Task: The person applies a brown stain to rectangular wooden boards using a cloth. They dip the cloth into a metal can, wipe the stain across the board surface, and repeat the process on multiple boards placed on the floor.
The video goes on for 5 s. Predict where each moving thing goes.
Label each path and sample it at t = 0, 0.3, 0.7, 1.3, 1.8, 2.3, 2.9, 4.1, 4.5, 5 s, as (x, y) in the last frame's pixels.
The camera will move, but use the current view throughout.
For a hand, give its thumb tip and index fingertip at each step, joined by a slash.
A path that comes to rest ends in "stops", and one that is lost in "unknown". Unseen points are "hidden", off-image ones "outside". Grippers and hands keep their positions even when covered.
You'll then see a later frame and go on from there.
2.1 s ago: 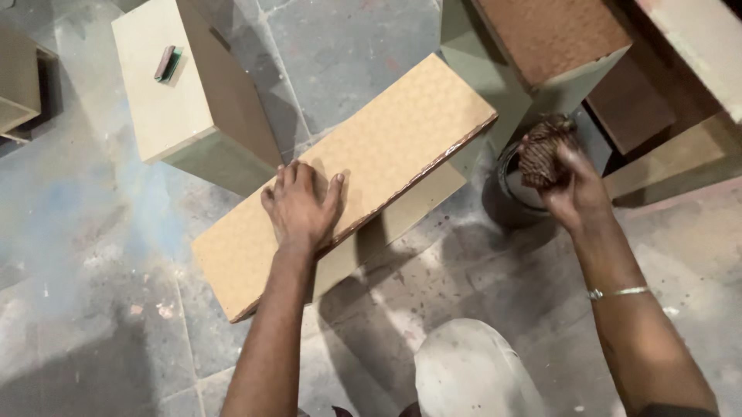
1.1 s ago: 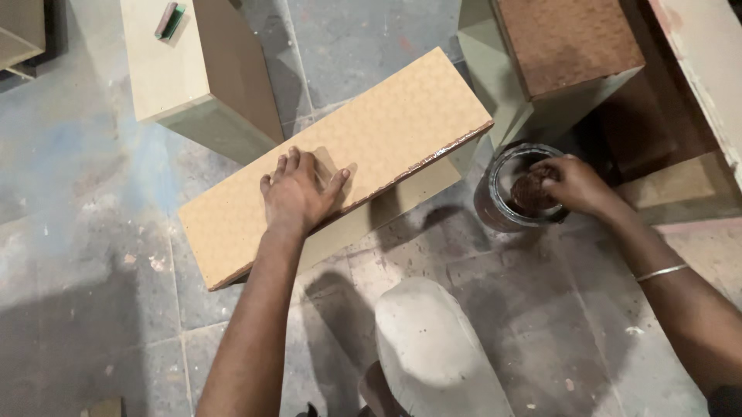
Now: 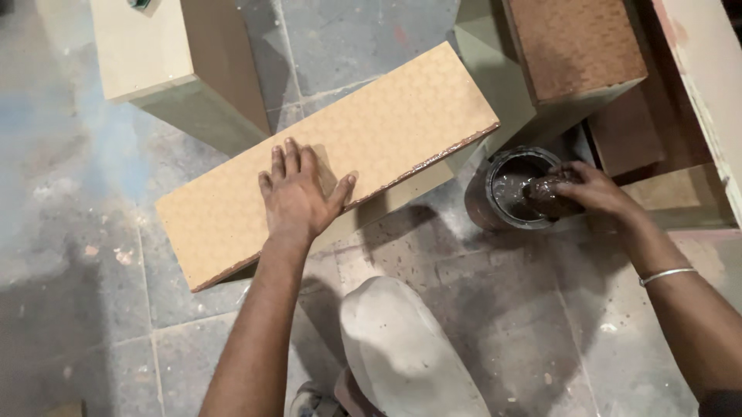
brown stain-soaked cloth: (550, 193) (581, 207) (621, 216) (432, 130) (340, 223) (358, 221) (593, 159) (544, 177) (557, 140) (415, 90)
left hand: (354, 177)/(303, 144) (356, 172)/(306, 137) (359, 171)/(327, 137) (334, 166)/(337, 143) (337, 159)/(317, 106) (340, 147)/(329, 121) (343, 156)/(332, 136) (361, 139)/(323, 131) (348, 142)/(328, 133) (237, 184)/(219, 170)
right hand: (556, 184)/(555, 173) (595, 194)/(582, 193) (653, 219)/(624, 186) (434, 127)/(437, 107) (365, 243)/(332, 223) (369, 251)/(370, 239) (615, 161)/(591, 132) (564, 175)/(553, 163) (587, 146)/(564, 126) (415, 99)/(408, 88)

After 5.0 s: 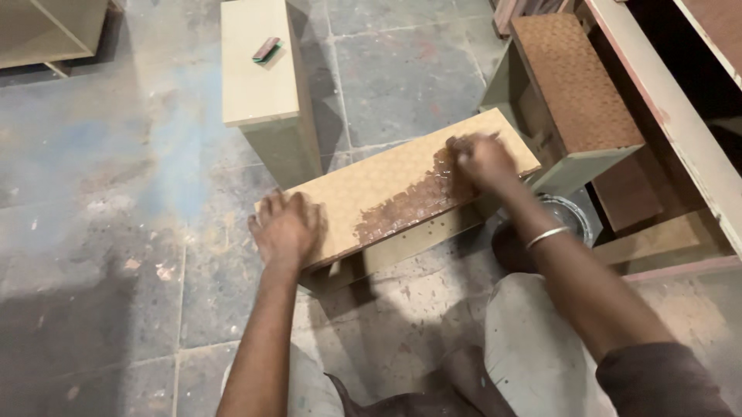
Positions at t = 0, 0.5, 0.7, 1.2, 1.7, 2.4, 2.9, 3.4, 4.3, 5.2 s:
brown stain-soaked cloth: (461, 153) (445, 155) (428, 160) (452, 137) (382, 164) (528, 221) (548, 224) (476, 154) (441, 133) (506, 146)
left hand: (314, 209)/(297, 198) (297, 207)/(287, 200) (297, 206)/(289, 201) (296, 207)/(287, 201) (288, 207)/(282, 201) (303, 206)/(295, 188) (306, 199)/(297, 182) (308, 204)/(289, 185) stops
right hand: (462, 159)/(455, 152) (448, 167)/(436, 158) (425, 172)/(418, 165) (456, 137)/(445, 123) (385, 181)/(381, 173) (528, 218)/(529, 214) (561, 215)/(552, 215) (484, 155)/(478, 144) (437, 144)/(432, 139) (520, 154)/(494, 141)

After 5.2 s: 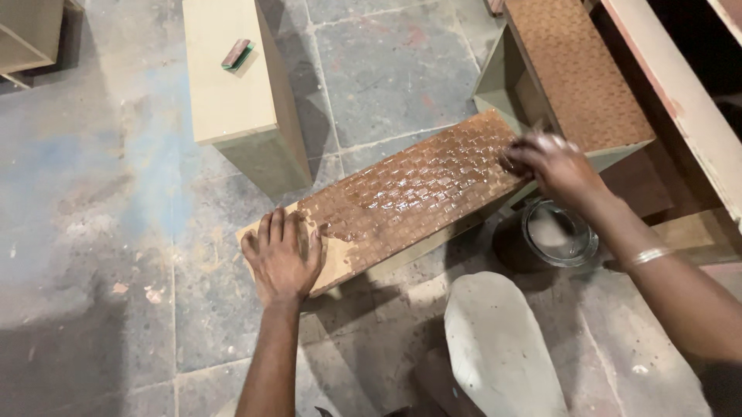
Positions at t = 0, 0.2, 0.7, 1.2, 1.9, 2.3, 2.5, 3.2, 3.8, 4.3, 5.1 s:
brown stain-soaked cloth: (519, 156) (490, 121) (510, 159) (421, 206) (518, 175) (482, 183) (535, 165) (466, 126) (412, 154) (381, 186) (319, 206)
left hand: (316, 235)/(292, 214) (317, 235)/(295, 215) (318, 234)/(295, 212) (319, 231)/(298, 209) (317, 230)/(293, 208) (316, 230)/(293, 210) (320, 230)/(297, 209) (318, 231)/(293, 212) (312, 234)/(286, 214) (274, 242)/(251, 224) (251, 234)/(253, 223)
right hand: (536, 164)/(506, 151) (508, 123)/(480, 114) (509, 168)/(504, 148) (434, 215)/(410, 197) (525, 188)/(500, 170) (489, 191)/(469, 177) (546, 171)/(525, 162) (459, 144)/(453, 138) (410, 164)/(397, 151) (380, 197)/(364, 173) (325, 233)/(317, 208)

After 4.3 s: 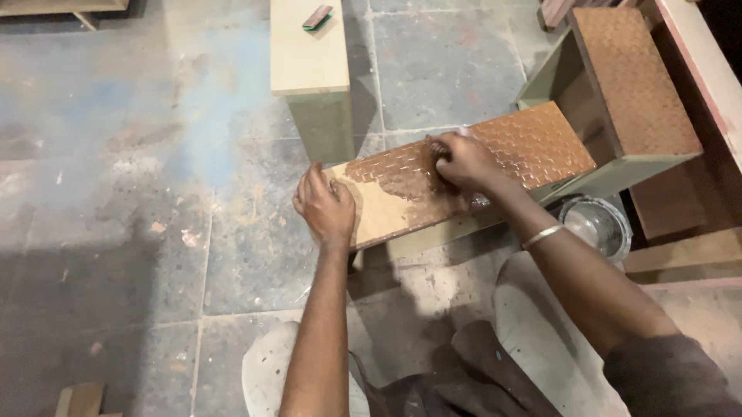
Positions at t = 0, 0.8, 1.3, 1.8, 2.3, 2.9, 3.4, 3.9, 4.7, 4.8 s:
brown stain-soaked cloth: (443, 153) (380, 162) (371, 170) (371, 172) (546, 204) (612, 236) (616, 237) (568, 193) (375, 224) (363, 186)
left hand: (335, 185)/(318, 164) (319, 171)/(319, 164) (289, 171)/(316, 161) (293, 176)/(328, 160) (344, 145)/(338, 146) (362, 125)/(352, 128) (334, 134)/(343, 138) (293, 157)/(319, 147) (292, 170)/(317, 172) (291, 171)/(317, 177)
right hand: (440, 163)/(429, 138) (381, 187)/(376, 165) (391, 198)/(356, 191) (388, 207)/(364, 180) (551, 204)/(537, 187) (609, 233)/(603, 226) (627, 231)/(614, 225) (581, 192)/(555, 169) (387, 231)/(346, 223) (396, 218)/(351, 188)

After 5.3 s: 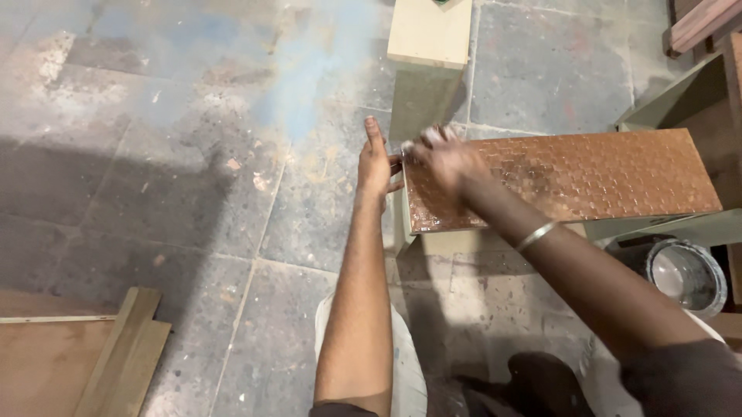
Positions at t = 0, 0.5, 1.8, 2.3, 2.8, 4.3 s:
brown stain-soaked cloth: (422, 151) (421, 182) (540, 207) (539, 175) (500, 182) (457, 138)
left hand: (368, 121)/(388, 134) (369, 124)/(390, 137) (396, 119)/(383, 132) (399, 113)/(384, 129) (397, 109)/(391, 131) (371, 108)/(381, 126)
right hand: (464, 183)/(416, 148) (445, 186)/(405, 175) (549, 223)/(541, 186) (530, 181)/(530, 168) (496, 182)/(482, 164) (453, 145)/(447, 123)

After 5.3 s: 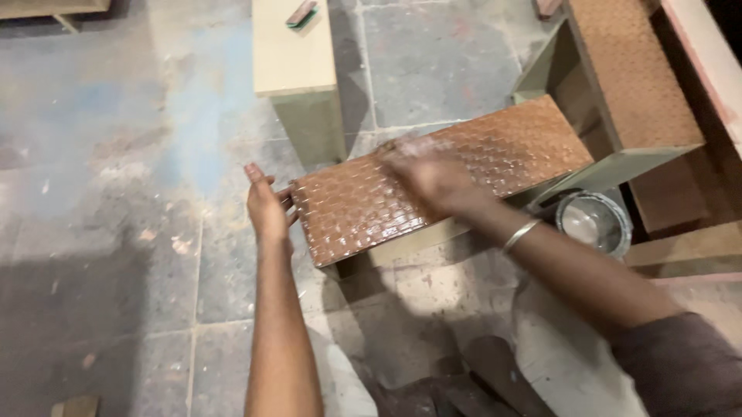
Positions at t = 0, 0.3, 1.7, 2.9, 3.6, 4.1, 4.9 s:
brown stain-soaked cloth: (397, 154) (546, 104) (346, 233) (457, 214) (456, 212) (413, 244) (580, 152)
left hand: (248, 168)/(274, 179) (263, 163)/(277, 175) (269, 146)/(294, 159) (255, 157)/(272, 164) (259, 157)/(277, 168) (327, 155)/(289, 166) (303, 143)/(282, 160)
right hand: (399, 171)/(384, 160) (547, 121)/(536, 96) (363, 263)/(337, 239) (443, 233)/(449, 202) (462, 211)/(477, 195) (412, 244)/(428, 226) (578, 154)/(592, 138)

